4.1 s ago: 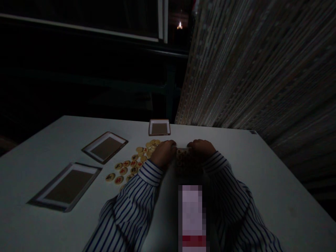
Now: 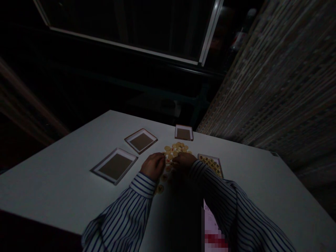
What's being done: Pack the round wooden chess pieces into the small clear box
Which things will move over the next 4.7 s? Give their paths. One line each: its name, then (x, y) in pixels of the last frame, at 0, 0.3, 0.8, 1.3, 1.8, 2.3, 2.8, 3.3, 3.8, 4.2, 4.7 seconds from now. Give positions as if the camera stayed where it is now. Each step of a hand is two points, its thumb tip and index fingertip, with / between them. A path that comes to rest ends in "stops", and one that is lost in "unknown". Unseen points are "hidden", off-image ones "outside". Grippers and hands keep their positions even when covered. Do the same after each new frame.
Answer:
round wooden chess piece: hidden hidden hidden (179, 156) (190, 155) (199, 159) (210, 156) (220, 152) (220, 149) (217, 148) (217, 150)
left hand: (164, 159)/(166, 157) (163, 158)/(165, 156) (163, 159)/(166, 157) (164, 158)/(166, 156) (172, 158)/(173, 153) (200, 160)/(199, 157) (216, 159)/(211, 155) (226, 153)/(221, 150) (222, 148)/(220, 148) (219, 146)/(218, 146) (217, 149)/(217, 148)
right hand: (173, 166)/(174, 163) (173, 166)/(172, 163) (173, 166)/(173, 163) (179, 160)/(178, 154) (190, 160)/(188, 153) (199, 164)/(196, 155) (211, 161)/(208, 155) (223, 157)/(219, 150) (221, 153)/(219, 148) (216, 153)/(215, 147) (216, 155)/(215, 148)

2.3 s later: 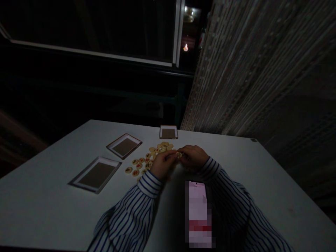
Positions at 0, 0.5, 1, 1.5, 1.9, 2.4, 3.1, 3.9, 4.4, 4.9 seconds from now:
round wooden chess piece: (179, 155) (188, 151) (197, 145) (198, 142) (195, 142) (196, 144) (202, 148) hidden hidden hidden
left hand: (178, 155)/(178, 153) (192, 152)/(189, 149) (201, 145)/(198, 143) (198, 141)/(198, 141) (196, 140)/(196, 140) (195, 143)/(196, 142) (187, 146)/(187, 145) stops
right hand: (179, 159)/(177, 152) (190, 155)/(187, 150) (200, 149)/(197, 144) (199, 146)/(197, 141) (195, 147)/(195, 141) (196, 149)/(195, 143) (201, 150)/(201, 148) (202, 154)/(201, 152) stops

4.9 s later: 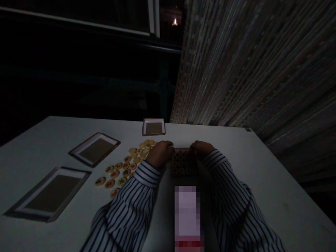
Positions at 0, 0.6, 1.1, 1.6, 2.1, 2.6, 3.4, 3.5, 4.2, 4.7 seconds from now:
left hand: (173, 147)/(174, 145) (173, 147)/(174, 146) (173, 148)/(174, 145) (173, 148)/(174, 146) (173, 147)/(173, 145) (173, 149)/(173, 144) (174, 174)/(178, 170) (174, 176)/(178, 170) (175, 178)/(180, 172) (173, 176)/(176, 170)
right hand: (193, 152)/(192, 150) (193, 152)/(193, 151) (192, 153)/(192, 151) (192, 152)/(192, 151) (192, 152)/(193, 150) (202, 154)/(199, 151) (192, 151)/(193, 150) (191, 151)/(193, 150) (191, 151)/(193, 150) (199, 158)/(198, 155)

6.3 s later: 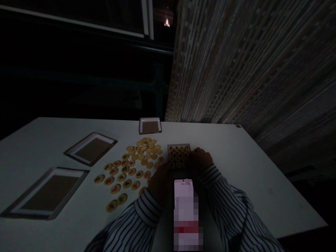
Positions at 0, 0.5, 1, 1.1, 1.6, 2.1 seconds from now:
right hand: (190, 158)/(190, 157) (190, 157)/(191, 157) (195, 165)/(195, 158) (196, 167)/(194, 159) (193, 167)/(191, 160) (193, 167)/(191, 159)

